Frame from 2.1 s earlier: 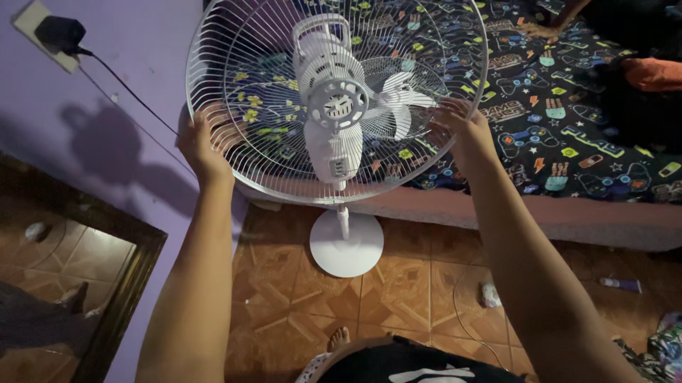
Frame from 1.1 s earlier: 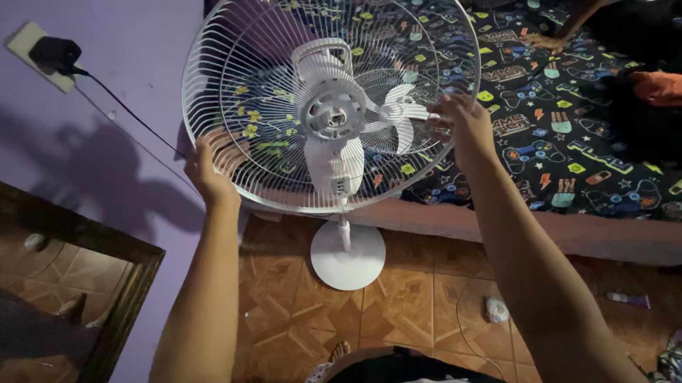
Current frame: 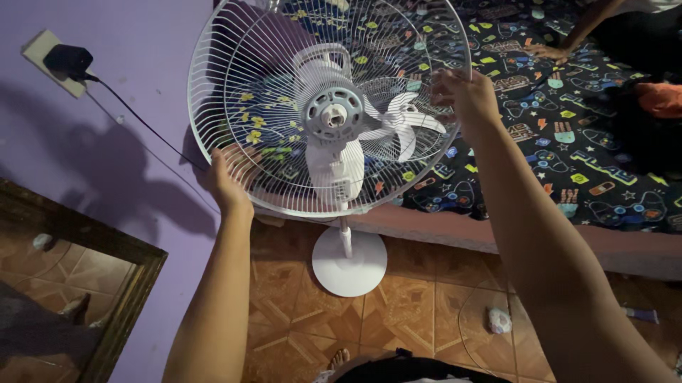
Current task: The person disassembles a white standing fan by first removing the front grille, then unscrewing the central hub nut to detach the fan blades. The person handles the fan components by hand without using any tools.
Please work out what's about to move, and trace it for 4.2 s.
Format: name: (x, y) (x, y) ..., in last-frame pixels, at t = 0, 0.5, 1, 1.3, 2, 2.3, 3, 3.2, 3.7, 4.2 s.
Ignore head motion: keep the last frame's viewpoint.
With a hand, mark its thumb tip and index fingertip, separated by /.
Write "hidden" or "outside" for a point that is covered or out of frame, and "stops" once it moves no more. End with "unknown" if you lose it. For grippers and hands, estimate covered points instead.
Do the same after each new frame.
white standing fan body: (337, 178) (337, 178) (337, 178) (337, 178) (337, 178) (337, 178) (340, 182) (341, 201) (322, 257) outside
white rear wire grille with handle: (331, 110) (331, 110) (333, 110) (327, 111) (322, 121) (322, 121) (332, 133) (336, 156) (303, 210) outside
left hand: (214, 152)/(236, 146) (224, 145)/(241, 146) (239, 154)/(244, 151) (241, 183)/(236, 173) (277, 233)/(270, 219) (295, 209)/(283, 193) (310, 200)/(298, 184) (308, 191)/(294, 176) (286, 264)/(267, 246) outside
right hand: (446, 71)/(436, 77) (441, 82)/(432, 87) (441, 86)/(434, 92) (430, 119)/(424, 109) (383, 179)/(388, 166) (370, 187)/(376, 154) (357, 185)/(347, 164) (349, 185)/(342, 165) (318, 226)/(308, 209) outside

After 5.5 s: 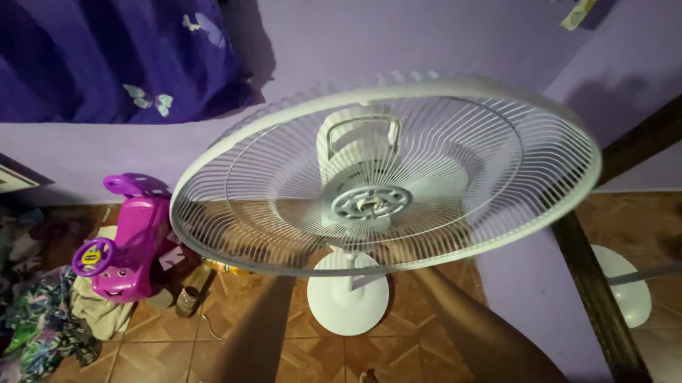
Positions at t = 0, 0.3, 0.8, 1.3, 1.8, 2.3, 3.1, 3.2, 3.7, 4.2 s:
white standing fan body: (357, 232) (353, 232) (341, 226) (350, 223) (355, 225) (350, 229) stops
white rear wire grille with handle: (373, 191) (370, 188) (360, 194) (381, 211) (399, 217) (403, 222) (409, 214) (407, 212) (400, 206) (391, 200)
left hand: (327, 234)/(324, 226) (327, 230)/(325, 225) (312, 245)/(312, 242) (293, 261)/(301, 261) (247, 258)/(294, 251) (262, 285)/(286, 269) (260, 278)/(268, 275) (259, 272)/(267, 276) (256, 261)/(266, 271) (261, 257)/(261, 265)
right hand: (381, 228)/(375, 219) (381, 222)/(373, 215) (385, 202)/(375, 195) (460, 215)/(444, 201) (550, 184)/(521, 172) (583, 185)/(533, 180) (559, 152)/(526, 155) (554, 150)/(522, 154) (543, 148)/(514, 157) (534, 138)/(506, 151)

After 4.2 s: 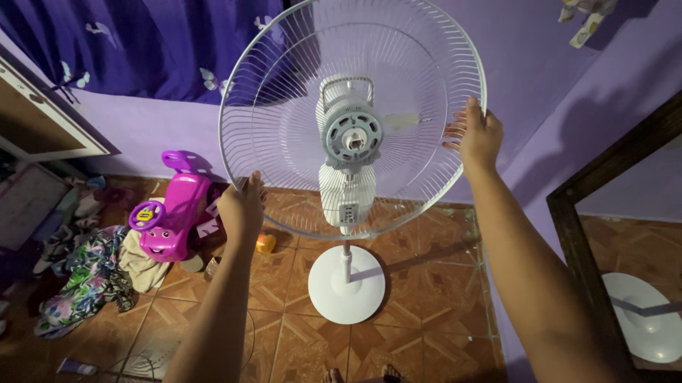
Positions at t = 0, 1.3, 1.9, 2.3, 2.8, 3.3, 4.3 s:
white rear wire grille with handle: (352, 131) (353, 134) (349, 143) (347, 149) (346, 160) (343, 175) (343, 175)
left hand: (256, 174)/(257, 187) (257, 174)/(259, 174) (265, 194)/(253, 184) (268, 238)/(269, 239) (281, 259)/(276, 262) (357, 333)/(355, 327) outside
right hand: (473, 98)/(458, 115) (460, 121)/(462, 123) (461, 158)/(471, 151) (453, 191)/(455, 189) (463, 224)/(503, 207) (424, 282)/(444, 259) outside

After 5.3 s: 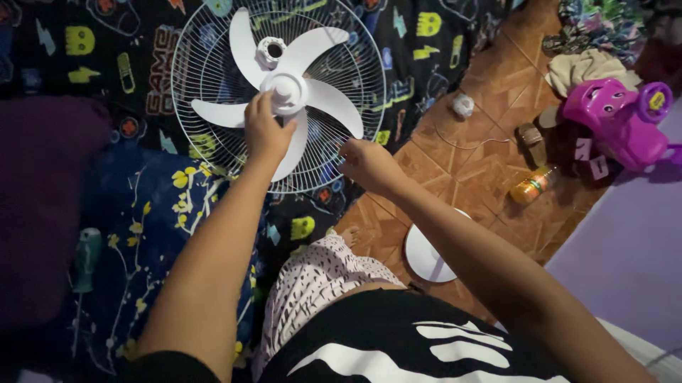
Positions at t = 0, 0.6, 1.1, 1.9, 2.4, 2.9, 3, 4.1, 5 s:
white five-blade fan propeller: (283, 93) (303, 95) (296, 101) (299, 124) (299, 124) hidden hidden hidden hidden
white plastic ring nut: (272, 51) (272, 51) (289, 42) (365, 133) (665, 324) outside outside hidden hidden
left hand: (295, 122)/(272, 94) (309, 104)/(298, 90) (296, 58)/(299, 42) (375, 137)/(376, 123) (597, 276)/(611, 257) outside outside outside outside
right hand: (343, 169)/(343, 155) (315, 129)/(329, 83) (313, 140)/(316, 106) (387, 144)/(393, 128) (620, 294)/(630, 281) outside outside outside outside

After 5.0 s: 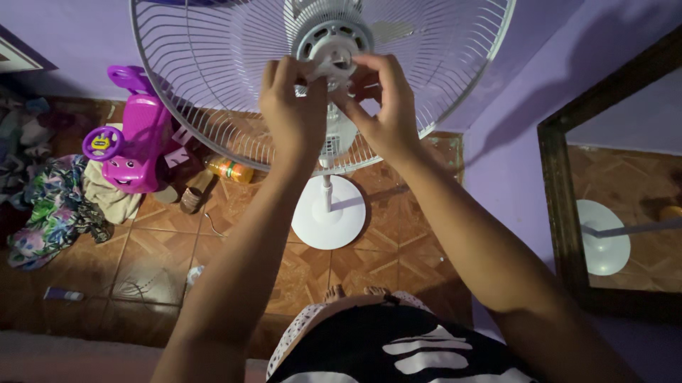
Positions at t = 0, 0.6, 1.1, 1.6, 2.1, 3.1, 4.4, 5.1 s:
left hand: (316, 80)/(310, 68) (324, 67)/(326, 51) (317, 66)/(321, 49) (320, 67)/(316, 48) (329, 71)/(323, 47) (323, 65)/(323, 49) (320, 73)/(320, 55) (316, 69)/(320, 51)
right hand: (342, 92)/(354, 61) (358, 66)/(360, 53) (342, 84)/(349, 48) (340, 88)/(349, 42) (339, 85)/(340, 46) (338, 108)/(368, 67) (366, 74)/(354, 39) (344, 85)/(334, 47)

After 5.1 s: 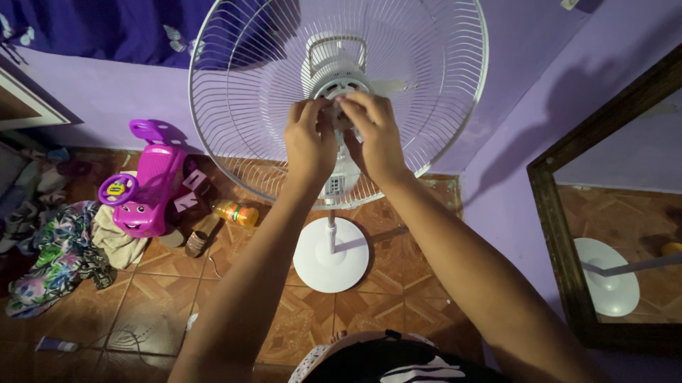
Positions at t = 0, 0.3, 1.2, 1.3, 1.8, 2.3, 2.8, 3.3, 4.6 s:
right hand: (348, 128)/(339, 98) (351, 127)/(335, 99) (351, 121)/(335, 94) (352, 121)/(335, 92) (348, 130)/(339, 107) (343, 134)/(338, 96) (346, 123)/(336, 103) (334, 138)/(355, 130) (331, 119)/(357, 102)

